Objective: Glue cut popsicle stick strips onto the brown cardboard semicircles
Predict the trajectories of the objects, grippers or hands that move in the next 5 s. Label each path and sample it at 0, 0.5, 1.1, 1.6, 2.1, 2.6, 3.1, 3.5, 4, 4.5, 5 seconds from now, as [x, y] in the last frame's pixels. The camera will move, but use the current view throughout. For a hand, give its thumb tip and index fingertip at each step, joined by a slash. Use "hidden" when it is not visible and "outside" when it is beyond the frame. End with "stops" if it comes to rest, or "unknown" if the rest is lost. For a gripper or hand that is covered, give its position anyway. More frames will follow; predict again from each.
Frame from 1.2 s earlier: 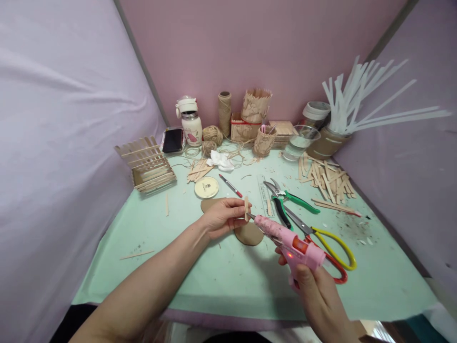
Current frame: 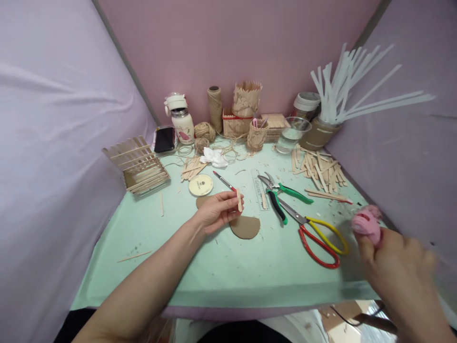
pink hot glue gun: [366, 225] [355, 234] [360, 237] stops
short cut popsicle stick strip: [240, 200] [243, 218] [244, 221] [246, 221] [246, 221] [245, 225] stops
left hand: [242, 198]/[241, 198] [246, 223]/[243, 213] [241, 225]/[244, 225] [243, 224]/[244, 228] [244, 225]/[245, 229] [241, 237]/[243, 211] [240, 232]/[242, 211] [237, 231]/[242, 213] stops
right hand: [355, 227]/[365, 244] [327, 233]/[341, 214] [252, 236]/[251, 214] [251, 235]/[251, 215] [251, 235]/[251, 214] [251, 238]/[251, 214] [241, 234]/[245, 210] [245, 235]/[247, 209] [245, 235]/[245, 211] [248, 242]/[248, 211] [248, 237]/[246, 213]

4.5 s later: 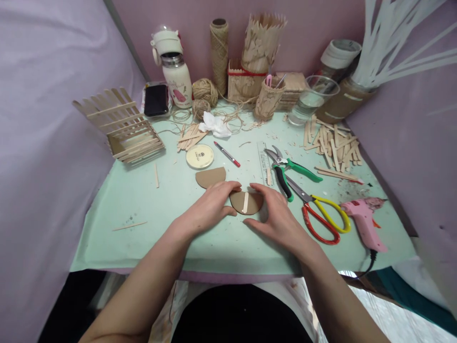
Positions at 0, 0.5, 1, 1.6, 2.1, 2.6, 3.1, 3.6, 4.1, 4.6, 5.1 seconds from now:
short cut popsicle stick strip: [269, 176] [269, 176] [269, 176] [269, 176] [269, 176] [269, 176] [269, 176] [269, 176] [268, 178] [224, 231] [255, 208]
brown cardboard semicircle: [211, 177] [211, 177] [211, 177] [211, 177] [211, 177] [211, 177] [211, 177] [211, 177] [213, 179] [219, 185] [227, 196]
left hand: [233, 208]/[242, 189] [234, 206]/[242, 191] [232, 206]/[242, 194] [233, 206]/[241, 193] [236, 206]/[241, 192] [236, 206]/[241, 193] [236, 207]/[241, 193] [233, 202]/[236, 185] [217, 190]/[214, 174] [221, 194]/[220, 175] [234, 201]/[231, 180]
right hand: [248, 217]/[250, 187] [248, 213]/[248, 189] [246, 212]/[249, 187] [253, 216]/[253, 193] [249, 219]/[241, 206] [252, 218]/[241, 204] [252, 220]/[241, 206] [275, 182]/[271, 164] [271, 181]/[265, 165] [225, 247]/[222, 215] [251, 221]/[259, 190]

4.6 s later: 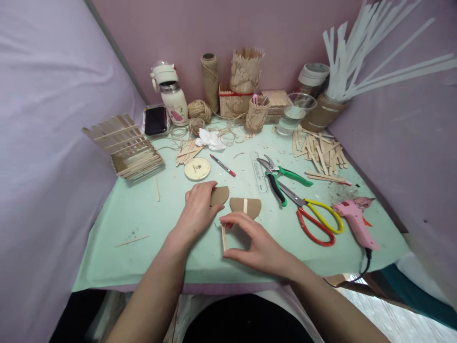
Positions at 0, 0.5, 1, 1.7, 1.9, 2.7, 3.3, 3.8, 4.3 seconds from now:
short cut popsicle stick strip: [224, 238] [251, 214] [241, 207] [242, 209] [243, 208] [245, 218] [246, 219] [225, 197] [214, 188]
brown cardboard semicircle: [217, 195] [225, 205] hidden hidden hidden hidden hidden [228, 206] [228, 206]
left hand: [219, 204]/[218, 185] [232, 210]/[228, 190] [242, 216]/[246, 195] [246, 218]/[247, 196] [246, 217]/[246, 196] [246, 225]/[240, 190] [249, 230]/[244, 193] [222, 206]/[222, 177] [209, 194]/[212, 169]
right hand: [226, 254]/[221, 223] [249, 227]/[254, 197] [239, 217]/[248, 196] [242, 213]/[245, 204] [244, 212]/[244, 203] [251, 217]/[238, 209] [252, 221]/[238, 213] [328, 205]/[334, 191] [348, 216]/[355, 218]

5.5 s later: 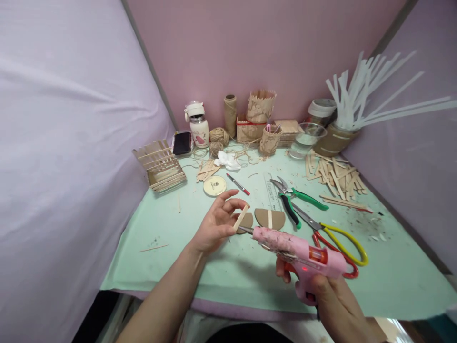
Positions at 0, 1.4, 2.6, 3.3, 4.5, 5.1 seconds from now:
pink hot glue gun: [303, 257] [305, 254] [310, 244] [369, 244] [385, 245] [385, 245]
left hand: [237, 231]/[238, 192] [239, 233]/[240, 193] [242, 237]/[242, 195] [249, 228]/[239, 195] [239, 224]/[247, 204] [240, 224]/[249, 200]
right hand: [310, 271]/[276, 271] [311, 267]/[285, 277] [314, 250]/[295, 269] [358, 251]/[349, 249] [251, 233]/[246, 203] [250, 227]/[245, 203]

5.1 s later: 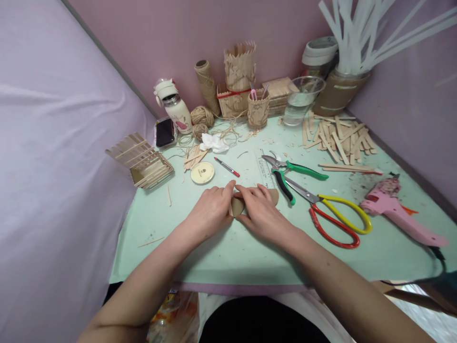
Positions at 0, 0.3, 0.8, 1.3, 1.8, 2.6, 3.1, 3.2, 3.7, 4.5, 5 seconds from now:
short cut popsicle stick strip: [231, 207] [231, 207] [231, 207] [229, 208] [228, 209] [227, 210] [226, 209] [226, 209] [226, 209] [223, 198] [219, 200]
brown cardboard semicircle: [271, 197] [271, 197] [271, 197] [271, 197] [271, 197] [271, 197] [271, 197] [271, 197] [271, 197] [261, 199] [254, 202]
brown cardboard semicircle: [236, 207] [236, 207] [236, 207] [230, 208] [226, 209] [226, 211] [226, 209] [226, 209] [226, 209] [223, 198] [220, 200]
left hand: [228, 210]/[236, 184] [228, 207]/[236, 184] [230, 208]/[239, 186] [227, 215]/[232, 184] [223, 216]/[227, 186] [222, 217]/[227, 188] [222, 217]/[226, 187] [223, 216]/[227, 187] [224, 216]/[227, 187] [219, 205]/[220, 180] [214, 207]/[217, 182]
right hand: [238, 212]/[231, 188] [239, 211]/[231, 189] [240, 211]/[232, 189] [240, 213]/[232, 192] [233, 218]/[226, 194] [232, 217]/[225, 196] [232, 219]/[227, 191] [232, 219]/[226, 200] [231, 221]/[225, 215] [263, 205]/[263, 186] [257, 210]/[253, 189]

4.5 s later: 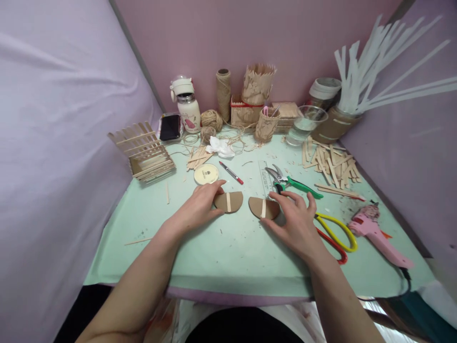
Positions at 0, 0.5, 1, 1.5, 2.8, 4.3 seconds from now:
short cut popsicle stick strip: [264, 209] [258, 210] [250, 209] [251, 208] stops
short cut popsicle stick strip: [228, 202] [224, 204] [218, 207] stops
brown cardboard semicircle: [264, 208] [257, 210] [249, 208] [250, 208] [251, 204] [251, 204]
brown cardboard semicircle: [228, 202] [225, 204] [218, 207] [219, 209] stops
left hand: [222, 209]/[227, 184] [218, 210]/[224, 186] [211, 212]/[219, 190] [212, 214]/[221, 191] [217, 193]/[213, 200] [217, 195]/[215, 199]
right hand: [266, 214]/[268, 196] [259, 218]/[259, 197] [253, 216]/[250, 199] [253, 213]/[251, 198] [348, 162]/[351, 157] [343, 167]/[348, 163]

